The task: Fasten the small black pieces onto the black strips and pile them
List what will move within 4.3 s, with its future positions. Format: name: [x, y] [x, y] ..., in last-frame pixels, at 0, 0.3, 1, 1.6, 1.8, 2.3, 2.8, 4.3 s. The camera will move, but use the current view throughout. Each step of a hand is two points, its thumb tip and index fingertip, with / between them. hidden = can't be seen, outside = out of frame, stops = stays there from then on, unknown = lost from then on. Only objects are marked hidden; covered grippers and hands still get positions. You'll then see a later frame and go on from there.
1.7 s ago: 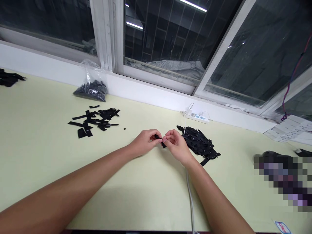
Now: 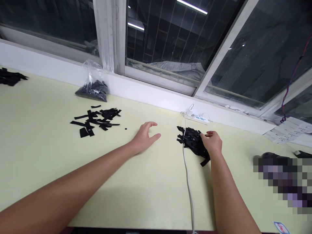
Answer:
black fabric strip: hidden hidden hidden hidden hidden [155, 133] [164, 139] [163, 137]
left hand: [160, 134]/[157, 127] [159, 128]/[155, 120] [161, 139]/[154, 139] [108, 128]/[111, 125] [111, 126]/[112, 126] [153, 133]/[152, 134] [162, 134]/[158, 129] [162, 134]/[164, 138]
right hand: [202, 134]/[207, 134] [207, 129]/[213, 135] [180, 132]/[187, 140] [184, 129]/[188, 142] [183, 130]/[188, 142] [168, 136]/[170, 134] [165, 138]/[164, 139] [165, 138]/[164, 137]

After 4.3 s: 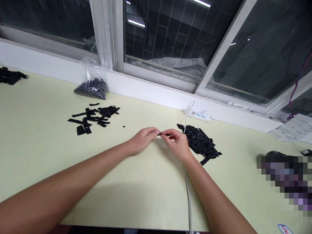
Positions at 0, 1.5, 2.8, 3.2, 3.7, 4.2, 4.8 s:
black fabric strip: [160, 135] [160, 139] [160, 138] [160, 137] [154, 135] stops
left hand: [160, 132]/[161, 136] [161, 141]/[162, 146] [160, 141]/[162, 145] [161, 138]/[163, 141] [158, 136]/[159, 138] [156, 135]/[158, 135] [152, 136]/[157, 135]
right hand: [163, 136]/[161, 135] [164, 140]/[160, 139] [164, 140]/[158, 137] [164, 138]/[162, 137] [165, 138]/[162, 140] [166, 140]/[163, 140] [164, 141]/[163, 142]

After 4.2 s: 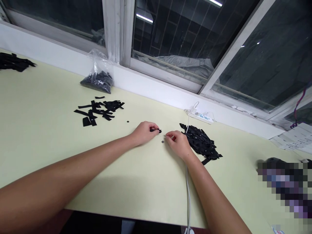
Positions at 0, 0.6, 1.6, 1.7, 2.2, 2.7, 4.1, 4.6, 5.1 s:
black fabric strip: [155, 130] [156, 132] [157, 129] [157, 130] [159, 132] [165, 134] [163, 134] [165, 133] [170, 133]
left hand: [159, 131]/[161, 132] [155, 132]/[160, 132] [160, 131]/[160, 133] [160, 131]/[161, 133] [162, 135]/[164, 132] [165, 134]/[164, 135] stops
right hand: [168, 137]/[166, 137] [166, 138]/[166, 140] [167, 135]/[167, 137] [167, 135]/[167, 137] [166, 135]/[166, 134] [168, 132]/[168, 134] [165, 135]/[168, 133] stops

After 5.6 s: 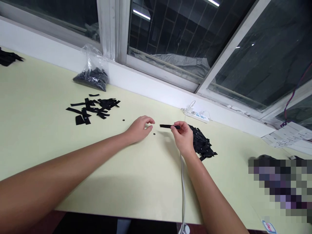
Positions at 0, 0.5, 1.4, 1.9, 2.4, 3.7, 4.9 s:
black fabric strip: [169, 126] [170, 126] [160, 133] [159, 133] [163, 131] stops
left hand: [153, 127]/[155, 126] [155, 134]/[156, 135] [153, 122]/[151, 122] [161, 130]/[159, 130] stops
right hand: [171, 127]/[174, 125] [170, 126]/[173, 124] [161, 134]/[163, 130] [159, 133]/[161, 131] [159, 133]/[162, 130] [161, 132]/[164, 130] [160, 132]/[160, 133]

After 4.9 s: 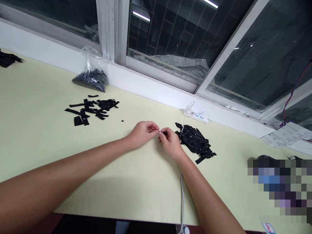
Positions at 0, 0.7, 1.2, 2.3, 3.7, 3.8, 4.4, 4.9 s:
right hand: [159, 133]/[160, 134] [163, 130]/[165, 131] [161, 132]/[161, 132] [159, 131]/[160, 131] [162, 131]/[162, 132] [162, 131]/[161, 133] [165, 128]/[165, 129] [163, 130]/[163, 130]

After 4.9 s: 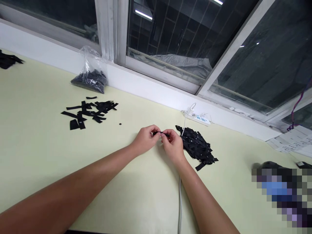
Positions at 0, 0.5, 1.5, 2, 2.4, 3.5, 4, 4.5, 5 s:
black fabric strip: [161, 133] [161, 136] [161, 136] [161, 135] [162, 134] [198, 140] hidden hidden hidden
left hand: [161, 134]/[161, 135] [160, 137]/[160, 138] [160, 138]/[159, 139] [161, 137]/[160, 138] [161, 135]/[162, 135] [161, 133]/[155, 134] [145, 125]/[139, 128] [102, 121]/[103, 116] [98, 122]/[105, 117]
right hand: [162, 135]/[162, 134] [161, 137]/[161, 136] [161, 136]/[161, 136] [161, 136]/[163, 136] [163, 135]/[164, 133] [200, 137]/[200, 139] [197, 131]/[198, 132] [182, 133]/[183, 134] [180, 133]/[179, 135]

